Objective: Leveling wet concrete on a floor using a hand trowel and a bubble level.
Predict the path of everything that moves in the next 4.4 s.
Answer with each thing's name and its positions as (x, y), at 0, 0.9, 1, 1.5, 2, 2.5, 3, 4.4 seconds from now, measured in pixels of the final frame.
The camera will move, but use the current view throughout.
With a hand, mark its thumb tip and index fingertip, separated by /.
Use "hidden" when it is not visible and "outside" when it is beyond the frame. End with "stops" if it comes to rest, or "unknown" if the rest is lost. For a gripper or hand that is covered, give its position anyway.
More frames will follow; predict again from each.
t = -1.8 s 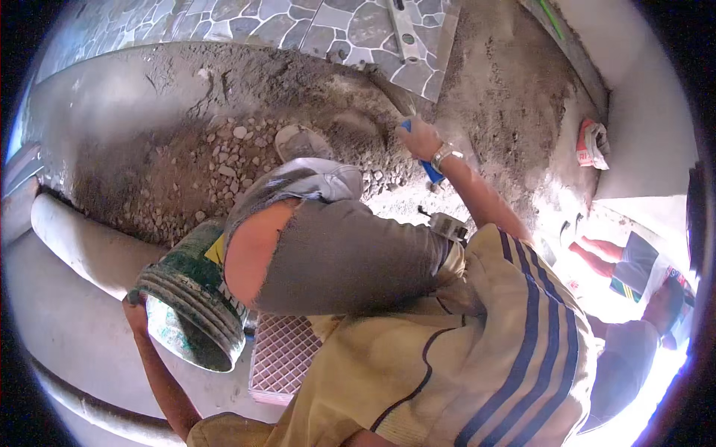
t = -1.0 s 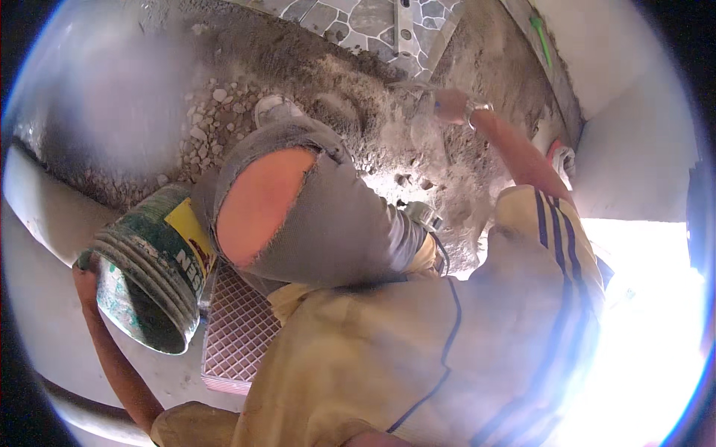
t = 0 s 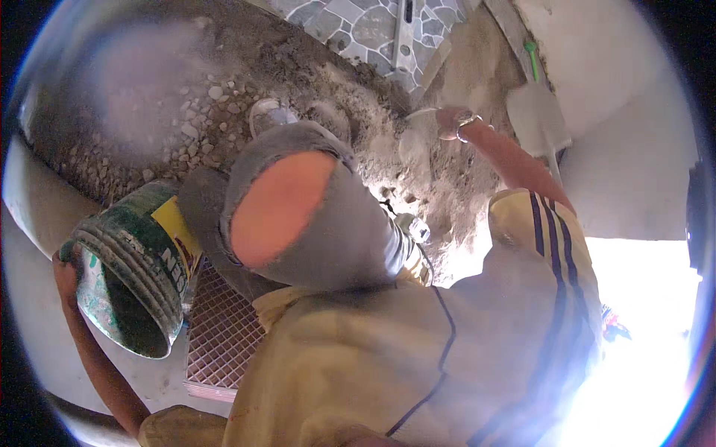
blue-handled trowel: (423, 113) (359, 35) (353, 22) (311, 46) (284, 40) (414, 49) (430, 122) (439, 138)
left hand: (73, 248)/(66, 247) (77, 250)/(69, 249) (77, 246)/(73, 245) (79, 253)/(77, 249) (72, 261)/(67, 256) (72, 262)/(69, 257) (60, 282)/(59, 276) (65, 278)/(62, 267)
right hand: (447, 131)/(449, 126) (378, 53)/(381, 42) (374, 53)/(380, 41) (337, 79)/(345, 64) (318, 69)/(319, 53) (395, 66)/(409, 68) (434, 140)/(445, 142) (433, 136)/(445, 146)

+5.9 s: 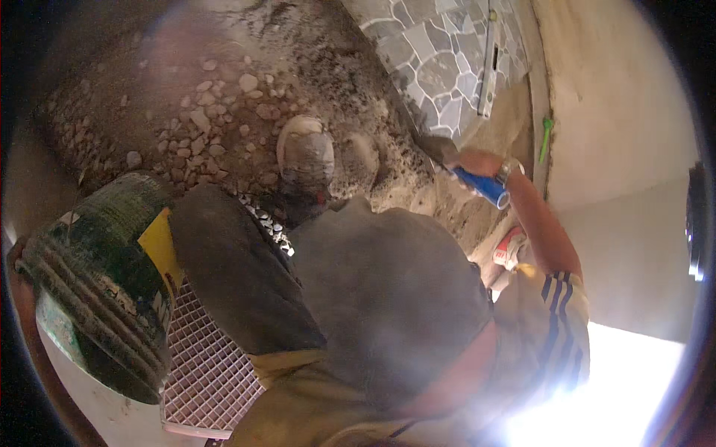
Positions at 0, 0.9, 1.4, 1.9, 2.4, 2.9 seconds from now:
blue-handled trowel: (453, 165) outside outside outside outside outside
left hand: (20, 240)/(27, 228) (40, 252)/(28, 236) (44, 249)/(28, 237) (45, 250)/(29, 237) (43, 239)/(31, 220) (49, 286)/(46, 272)
right hand: (447, 158)/(452, 172) outside outside outside outside outside

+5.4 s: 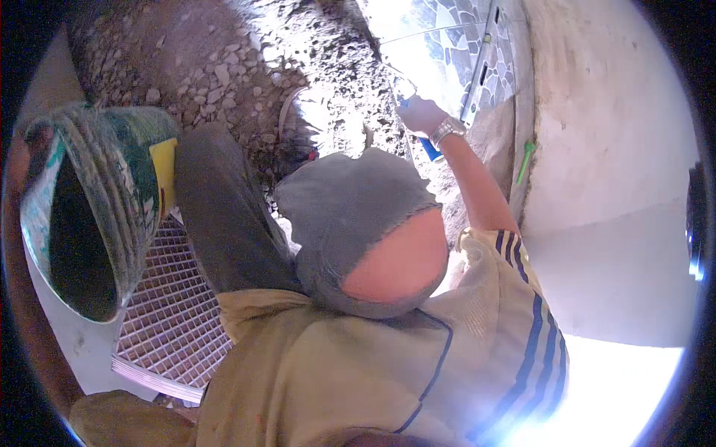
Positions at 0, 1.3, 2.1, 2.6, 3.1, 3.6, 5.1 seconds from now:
blue-handled trowel: (407, 98) (401, 215) (328, 52) outside outside outside outside
right hand: (395, 108)/(404, 105) (388, 227)/(393, 221) (305, 66)/(307, 75) outside outside outside outside

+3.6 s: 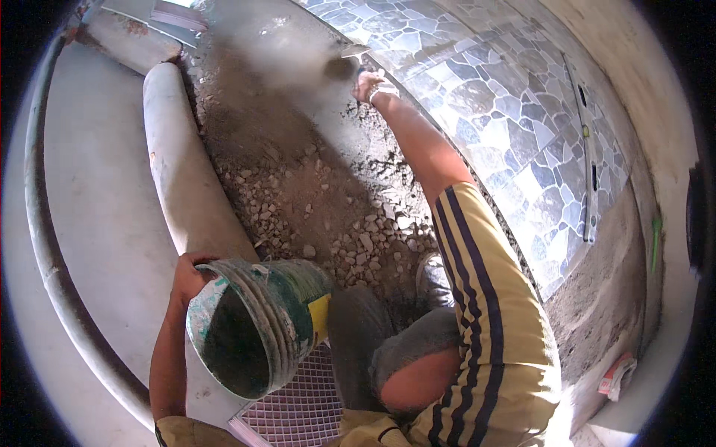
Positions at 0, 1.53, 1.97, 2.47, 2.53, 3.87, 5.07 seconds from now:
blue-handled trowel: (358, 63) (366, 46) (410, 80) (473, 150) (484, 162) (461, 156) (428, 153)
left hand: (217, 276)/(216, 261) (217, 268)/(222, 257) (229, 255)/(229, 239) (235, 246)/(233, 236) (236, 244)/(235, 234) (218, 253)/(224, 235) (229, 261)/(227, 240)
right hand: (359, 91)/(361, 94) (366, 72)/(369, 73) (415, 107)/(416, 106) (470, 181)/(477, 158) (481, 196)/(488, 172) (474, 192)/(476, 183) (431, 172)/(442, 179)

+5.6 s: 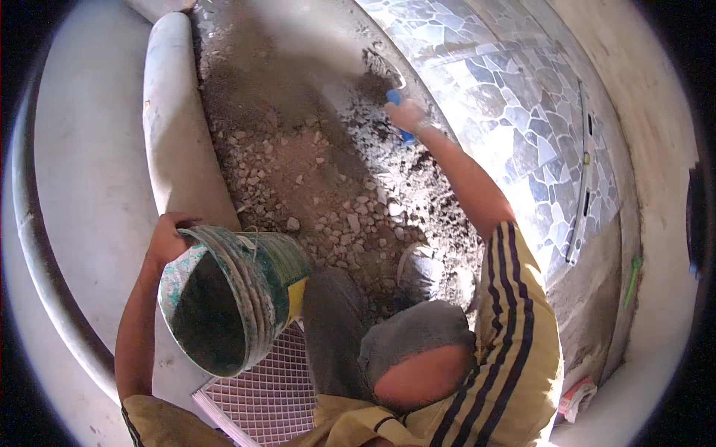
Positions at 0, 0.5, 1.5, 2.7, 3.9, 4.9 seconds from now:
blue-handled trowel: (395, 89) (388, 64) (392, 104) (450, 149) (460, 231) (424, 106)
right hand: (395, 99)/(404, 104) (391, 81)/(399, 88) (401, 121)/(405, 122) (434, 163)/(445, 168) (455, 246)/(459, 246) (413, 123)/(424, 136)

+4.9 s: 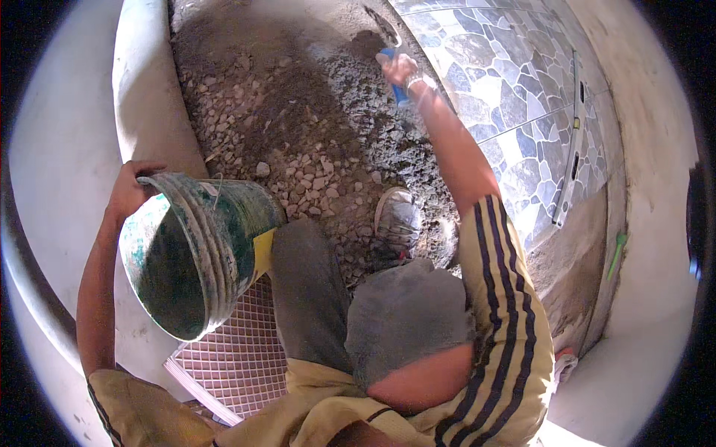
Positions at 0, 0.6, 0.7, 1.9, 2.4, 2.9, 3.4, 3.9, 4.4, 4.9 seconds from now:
blue-handled trowel: (390, 49) (322, 90) (332, 58) (320, 150) (313, 177) (388, 149) (473, 189) (469, 167) (453, 220) (473, 204)
right hand: (378, 65)/(391, 80) (326, 94)/(343, 96) (320, 81)/(336, 88) (324, 170)/(339, 167) (309, 194)/(321, 191) (384, 186)/(396, 178) (465, 206)/(477, 199) (455, 190)/(465, 190) (450, 245)/(456, 235) (469, 229)/(478, 220)

